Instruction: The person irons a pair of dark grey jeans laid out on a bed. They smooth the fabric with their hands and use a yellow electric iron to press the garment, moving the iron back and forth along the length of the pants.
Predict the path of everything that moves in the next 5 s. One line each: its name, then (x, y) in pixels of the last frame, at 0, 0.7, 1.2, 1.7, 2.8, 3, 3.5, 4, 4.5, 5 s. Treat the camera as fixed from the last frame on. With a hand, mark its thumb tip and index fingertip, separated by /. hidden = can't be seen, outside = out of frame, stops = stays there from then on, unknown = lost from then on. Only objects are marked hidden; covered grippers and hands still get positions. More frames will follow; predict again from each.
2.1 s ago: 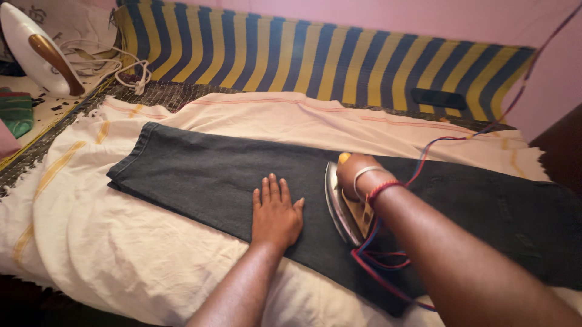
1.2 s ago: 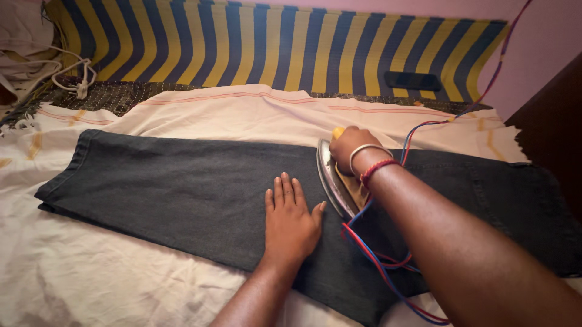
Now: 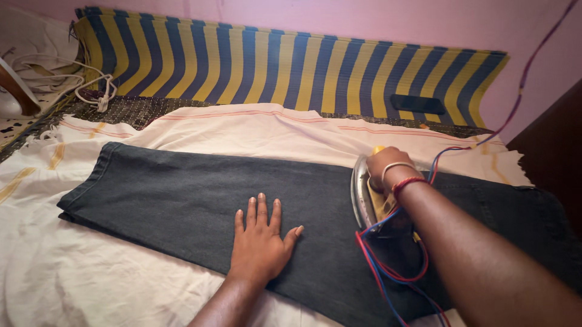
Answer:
yellow electric iron: (374, 194) (354, 233) (319, 195) (286, 212) (251, 193) (251, 189) (235, 209) (211, 186) (198, 220) (164, 190)
left hand: (299, 228)/(274, 199) (211, 222)/(194, 197) (206, 223)/(195, 196) (163, 207)/(135, 181) (154, 212)/(120, 187) (154, 215)/(119, 191) (147, 209)/(117, 189) (148, 210)/(117, 189) (92, 211)/(66, 197) (78, 221)/(66, 201)
right hand: (378, 172)/(381, 169) (334, 195)/(352, 201) (300, 158)/(317, 172) (262, 179)/(286, 182) (231, 159)/(252, 169) (232, 153)/(252, 166) (203, 179)/(228, 177) (181, 157)/(207, 153) (162, 206)/(186, 195) (127, 176)/(158, 165)

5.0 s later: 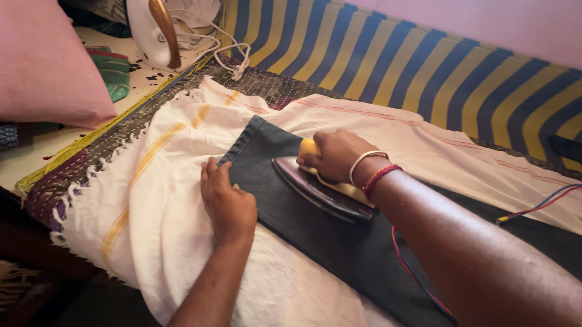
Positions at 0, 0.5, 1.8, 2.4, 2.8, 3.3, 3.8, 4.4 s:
yellow electric iron: (327, 183) (306, 165) (297, 173) (296, 181) (294, 190) (291, 195) (307, 211) (353, 196)
left hand: (234, 188)/(228, 166) (232, 188)/(229, 165) (223, 182)/(211, 160) (224, 182)/(206, 161) (220, 185)/(206, 161) (218, 186)/(207, 162) (222, 181)/(208, 166) (228, 187)/(215, 162)
right hand: (298, 159)/(322, 153) (280, 132)/(305, 136) (268, 152)/(292, 148) (265, 163)/(286, 153) (265, 174)/(279, 162) (258, 179)/(276, 166) (276, 192)/(293, 176) (337, 158)/(352, 162)

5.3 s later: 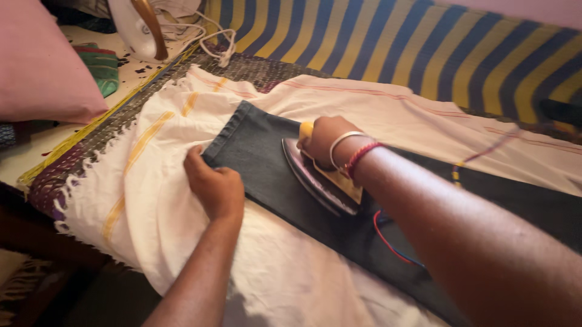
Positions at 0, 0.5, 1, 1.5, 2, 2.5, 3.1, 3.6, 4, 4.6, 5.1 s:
yellow electric iron: (322, 174) (425, 256) (415, 199) (424, 214) (500, 285) (445, 188) (476, 278) (410, 190) (397, 174) (442, 276) (370, 177)
left hand: (217, 168)/(200, 146) (336, 164)/(304, 150) (348, 176)/(310, 153) (345, 178)/(307, 154) (346, 185)/(308, 157) (353, 183)/(312, 153) (343, 180)/(306, 153) (340, 176)/(303, 155) (335, 175)/(301, 155) (328, 177)/(299, 157) (318, 178)/(295, 155)
right hand: (298, 145)/(321, 142) (402, 211)/(419, 210) (404, 156)/(422, 161) (405, 175)/(419, 175) (488, 232)/(508, 234) (430, 149)/(447, 151) (453, 234)/(467, 234) (394, 151)/(412, 154) (379, 140)/(395, 146) (420, 228)/(432, 226) (351, 143)/(369, 145)

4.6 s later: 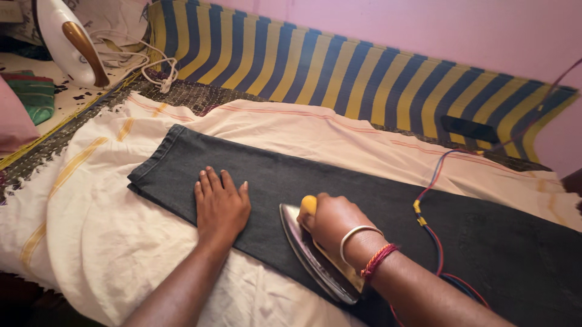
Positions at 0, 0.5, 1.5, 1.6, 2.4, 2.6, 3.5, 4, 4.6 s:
yellow electric iron: (321, 252) (284, 185) (370, 275) (371, 276) (380, 232) (396, 269) (414, 221) (410, 285) (414, 275)
left hand: (245, 184)/(221, 170) (238, 186)/(217, 168) (266, 190)/(243, 173) (289, 195)/(271, 180) (322, 204)/(289, 186) (322, 205)/(296, 188) (353, 222)/(325, 193) (338, 240)/(327, 222) (304, 241)/(294, 237)
right hand: (302, 215)/(316, 214) (260, 155)/(278, 156) (366, 237)/(382, 238) (370, 240)/(388, 241) (371, 205)/(389, 206) (394, 238)/(408, 240) (407, 193)/(428, 195) (419, 301)/(410, 264) (532, 298)/(539, 289)

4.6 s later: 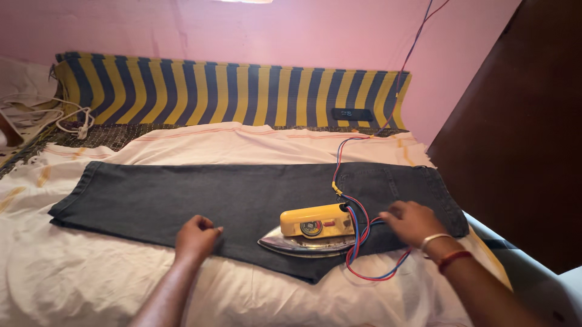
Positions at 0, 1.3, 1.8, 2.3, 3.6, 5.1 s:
yellow electric iron: (311, 231) (306, 236) (348, 225) (418, 207) (369, 229) (353, 219)
left hand: (219, 229)/(210, 228) (221, 223)/(207, 227) (247, 232)/(214, 218) (284, 230)/(261, 206) (318, 275)/(306, 266) (322, 302)/(320, 285)
right hand: (383, 219)/(391, 212) (302, 229)/(301, 216) (334, 215)/(333, 212) (419, 195)/(409, 180) (367, 212)/(361, 210) (348, 208)/(347, 202)

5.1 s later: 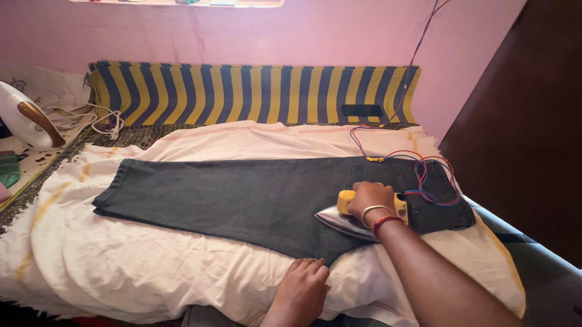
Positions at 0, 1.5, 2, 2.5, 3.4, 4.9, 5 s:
yellow electric iron: (361, 214) (350, 229) (365, 223) (354, 226) (310, 219) (353, 211) (359, 208)
left hand: (328, 290)/(326, 274) (284, 255)/(282, 242) (283, 255)/(281, 244) (272, 228)/(251, 208) (242, 225)/(232, 209) (239, 230)/(231, 218) (240, 230)/(231, 218)
right hand: (354, 202)/(354, 197) (336, 227)/(343, 212) (350, 209)/(362, 201) (332, 217)/(348, 209) (282, 190)/(310, 200) (333, 178)/(354, 189) (341, 172)/(361, 185)

